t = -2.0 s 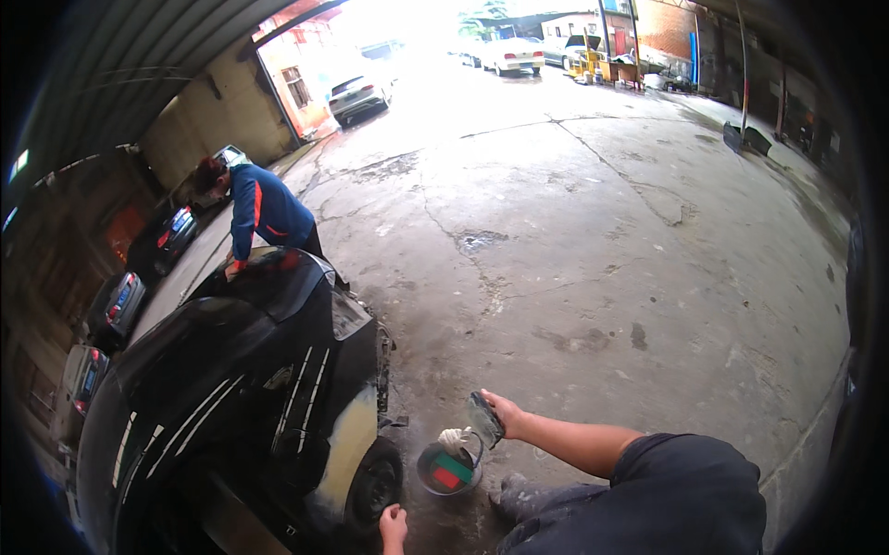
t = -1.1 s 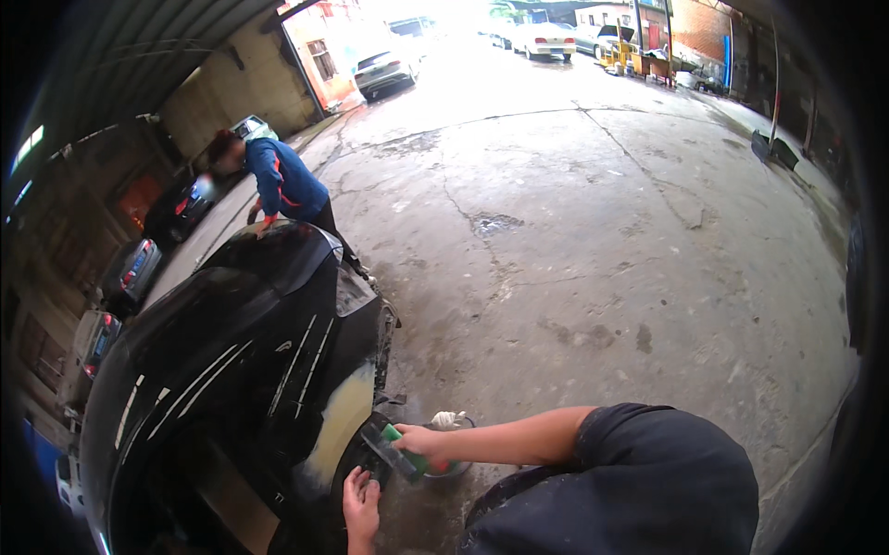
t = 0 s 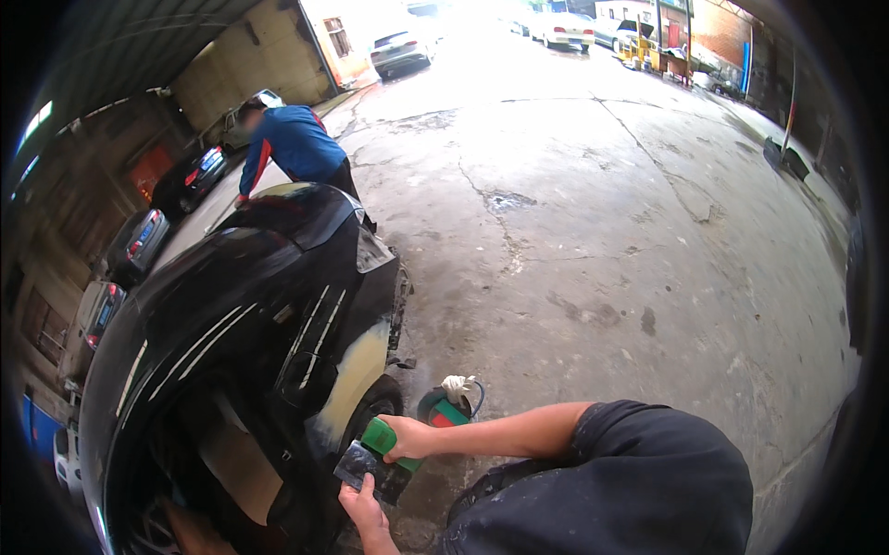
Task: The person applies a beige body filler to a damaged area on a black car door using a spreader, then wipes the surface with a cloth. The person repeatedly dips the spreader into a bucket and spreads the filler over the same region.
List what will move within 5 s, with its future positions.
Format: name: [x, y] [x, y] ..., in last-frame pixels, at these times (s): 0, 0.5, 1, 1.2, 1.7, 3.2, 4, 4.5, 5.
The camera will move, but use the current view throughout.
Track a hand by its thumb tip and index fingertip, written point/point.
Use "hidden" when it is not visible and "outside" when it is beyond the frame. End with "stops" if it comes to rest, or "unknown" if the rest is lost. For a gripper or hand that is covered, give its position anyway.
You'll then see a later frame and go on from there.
black sandpaper sheet: [368, 470] [378, 457] [382, 446] [384, 436] [387, 430] [400, 427] [399, 434] [403, 430] [408, 435]
green sanding block: [385, 440] [405, 436] hidden hidden hidden [380, 402] hidden hidden hidden
left hand: [370, 473]/[358, 463] [374, 458]/[364, 448] [380, 447]/[376, 444] [377, 443]/[378, 448] [388, 443]/[379, 435] [388, 440]/[391, 429] [379, 438]/[380, 430] [383, 440]/[385, 428] [389, 445]/[396, 438]
right hand: [385, 461]/[375, 431] [378, 422]/[386, 426] [391, 451]/[381, 438] [393, 442]/[383, 435] [391, 406]/[391, 420] [400, 400]/[401, 396] [394, 405]/[393, 400] [395, 402]/[394, 400] [399, 402]/[390, 414]

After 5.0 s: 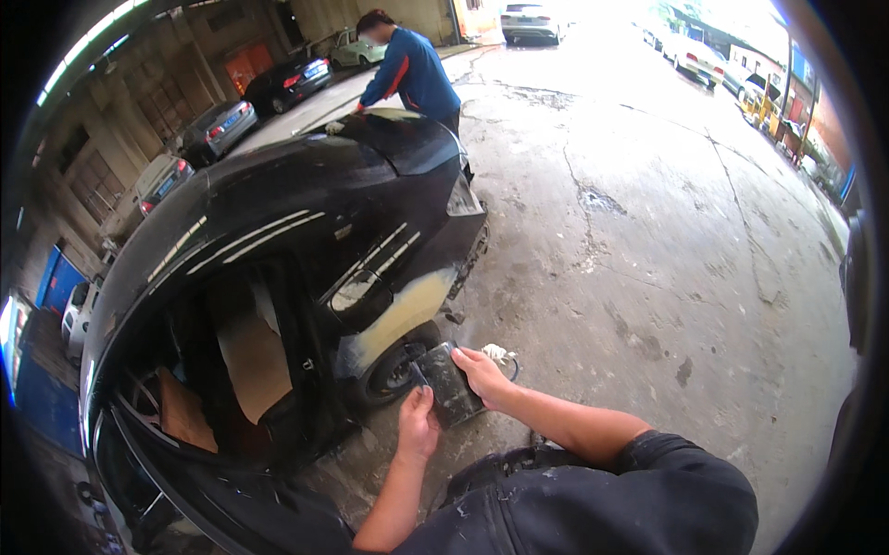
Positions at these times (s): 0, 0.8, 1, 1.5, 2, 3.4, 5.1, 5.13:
black sandpaper sheet: [447, 384] [404, 374] [412, 390] [425, 405] [390, 445] [493, 329] [537, 439] [537, 442]
left hand: [425, 388]/[435, 383] [425, 416]/[422, 399] [428, 417]/[418, 397] [430, 415]/[431, 409] [407, 463]/[399, 452] [330, 440]/[333, 438] [368, 360]/[380, 343] [366, 360]/[379, 344]
right hand: [452, 349]/[438, 358] [409, 353]/[388, 378] [417, 356]/[397, 371] [405, 389]/[406, 374] [368, 437]/[370, 428] [489, 302]/[493, 314] [561, 429]/[551, 432] [562, 432]/[553, 436]

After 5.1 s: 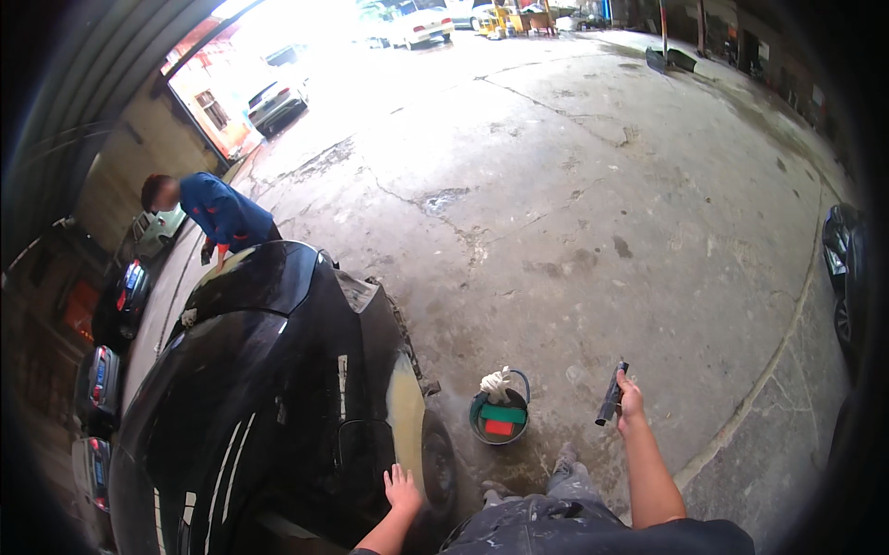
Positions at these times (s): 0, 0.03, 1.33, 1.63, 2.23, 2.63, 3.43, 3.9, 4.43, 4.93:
black sandpaper sheet: [611, 394] [613, 395] [627, 456] [620, 462] [626, 459] [627, 462] [518, 451] [413, 425] [396, 399] [391, 402]
off-white cloth: [495, 384] [495, 384] [498, 385] [490, 383] [504, 430] [481, 429] [391, 420] [325, 425] [343, 406] [344, 406]
left hand: [415, 488]/[408, 467] [414, 490]/[407, 468] [493, 397]/[489, 383] [487, 400]/[488, 391] [521, 435]/[508, 425] [518, 441]/[513, 439] [381, 444]/[381, 421] [310, 449]/[316, 429] [332, 424]/[331, 406] [337, 427]/[335, 408]
right hand: [619, 369]/[613, 379] [622, 370]/[616, 380] [629, 443]/[631, 444] [622, 448]/[624, 451] [626, 447]/[630, 448] [628, 448]/[630, 449] [520, 436]/[512, 433] [409, 428]/[411, 417] [389, 408]/[393, 402] [384, 404]/[388, 397]

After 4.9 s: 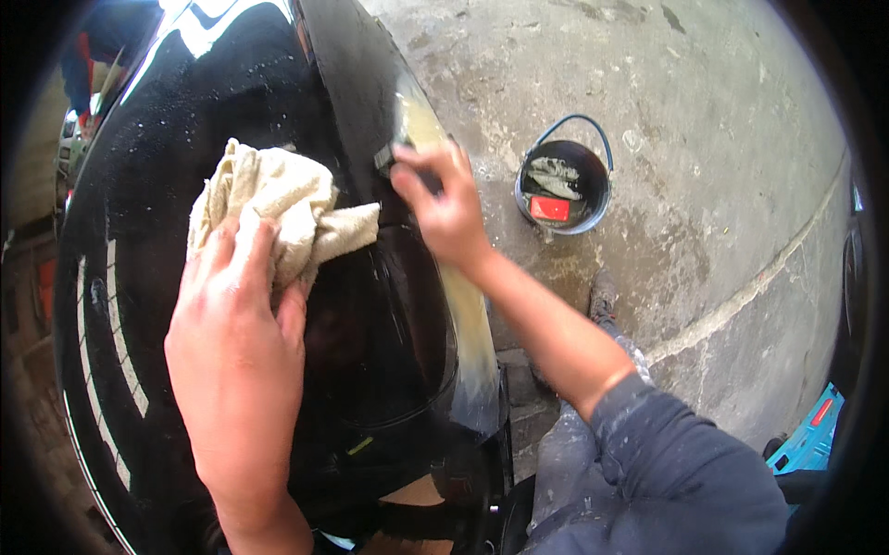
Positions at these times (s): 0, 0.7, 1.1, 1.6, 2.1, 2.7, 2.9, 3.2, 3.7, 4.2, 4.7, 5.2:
black sandpaper sheet: [410, 166] [420, 170] [443, 199] [455, 238] [438, 188] [449, 249] [451, 212] [462, 288] [462, 288] [461, 281] [462, 274] [461, 251]
off-white cloth: [274, 211] [279, 209] [288, 211] [286, 218] [293, 217] [294, 220] [300, 218] [329, 222] [338, 224] [338, 221] [342, 220] [350, 217]
left hand: [276, 287]/[254, 226] [285, 284]/[265, 226] [300, 283]/[280, 227] [306, 286]/[286, 231] [301, 305]/[290, 242] [300, 305]/[287, 239] [297, 300]/[289, 246] [322, 298]/[317, 245] [342, 297]/[326, 248] [342, 291]/[323, 245] [339, 284]/[324, 237] [358, 264]/[345, 221]
right hand: [393, 175]/[399, 156] [404, 179]/[412, 163] [418, 201]/[427, 187] [433, 223]/[444, 217] [424, 199]/[434, 192] [430, 248]/[438, 233] [441, 210]/[445, 209] [446, 269]/[451, 258] [442, 271]/[449, 261] [440, 271]/[446, 257] [443, 268]/[451, 260] [451, 250]/[458, 250]

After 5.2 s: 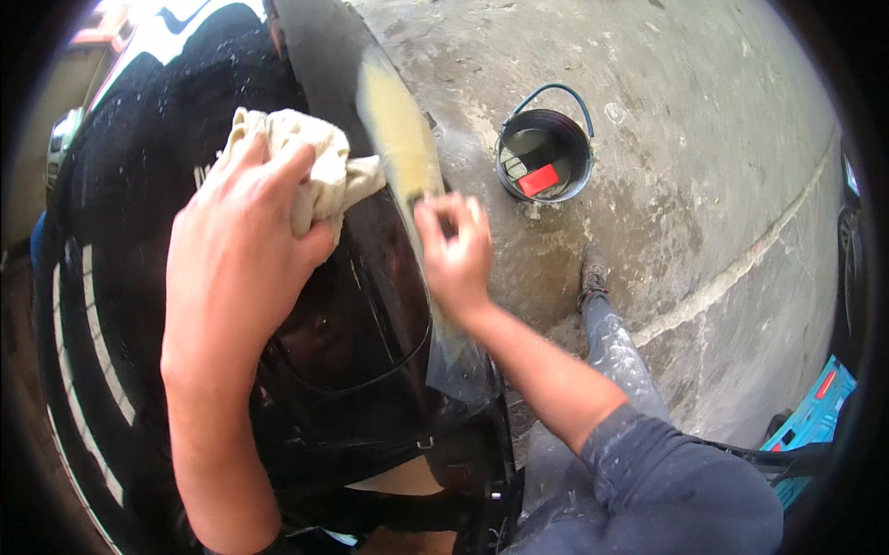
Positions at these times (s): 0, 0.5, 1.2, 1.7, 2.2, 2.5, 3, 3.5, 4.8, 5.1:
black sandpaper sheet: [432, 214] [435, 185] [438, 199] [435, 181] [440, 220] [413, 144] [430, 190] [441, 290] [432, 336] [425, 218]
off-white cloth: [299, 166] [305, 152] [304, 156] [305, 155] [305, 157] [302, 156] [302, 162] [298, 169] [309, 182] [321, 185]
left hand: [308, 216]/[292, 171] [320, 202]/[320, 141] [321, 200]/[320, 145] [323, 202]/[321, 145] [317, 204]/[315, 140] [315, 206]/[314, 149] [318, 204]/[315, 155] [310, 220]/[305, 155] [296, 218]/[324, 130] [314, 238]/[319, 176]
right hand: [421, 213]/[429, 214] [434, 198]/[441, 203] [429, 208]/[439, 211] [429, 193]/[437, 201] [425, 216]/[436, 219] [410, 155]/[422, 164] [412, 193]/[423, 198] [423, 284]/[433, 278] [419, 343]/[427, 335] [414, 232]/[421, 238]

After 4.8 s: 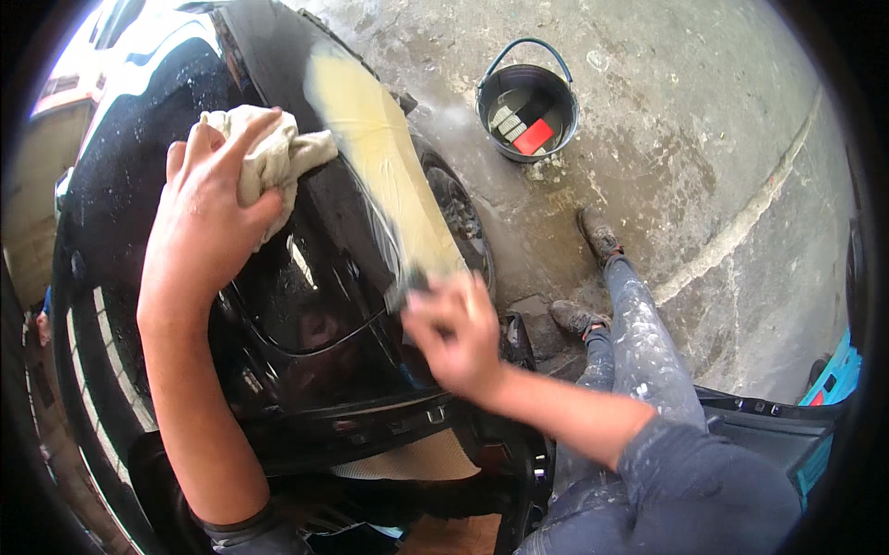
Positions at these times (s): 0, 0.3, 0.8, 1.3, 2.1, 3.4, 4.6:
black sandpaper sheet: [415, 294] [395, 179] [396, 237] [416, 304] [414, 228] [418, 240] [406, 189]
off-white cloth: [264, 160] [278, 161] [287, 298] [269, 311] [277, 266] [306, 292] [306, 305]
left hand: [257, 194]/[270, 112] [278, 210]/[276, 154] [297, 350]/[283, 321] [305, 330]/[279, 323] [324, 294]/[295, 280] [338, 328]/[319, 318] [329, 335]/[310, 344]
right hand: [403, 303]/[410, 294] [386, 194]/[396, 201] [383, 256]/[394, 253] [394, 303]/[404, 294] [392, 233]/[403, 232] [395, 247]/[404, 249] [397, 204]/[409, 209]

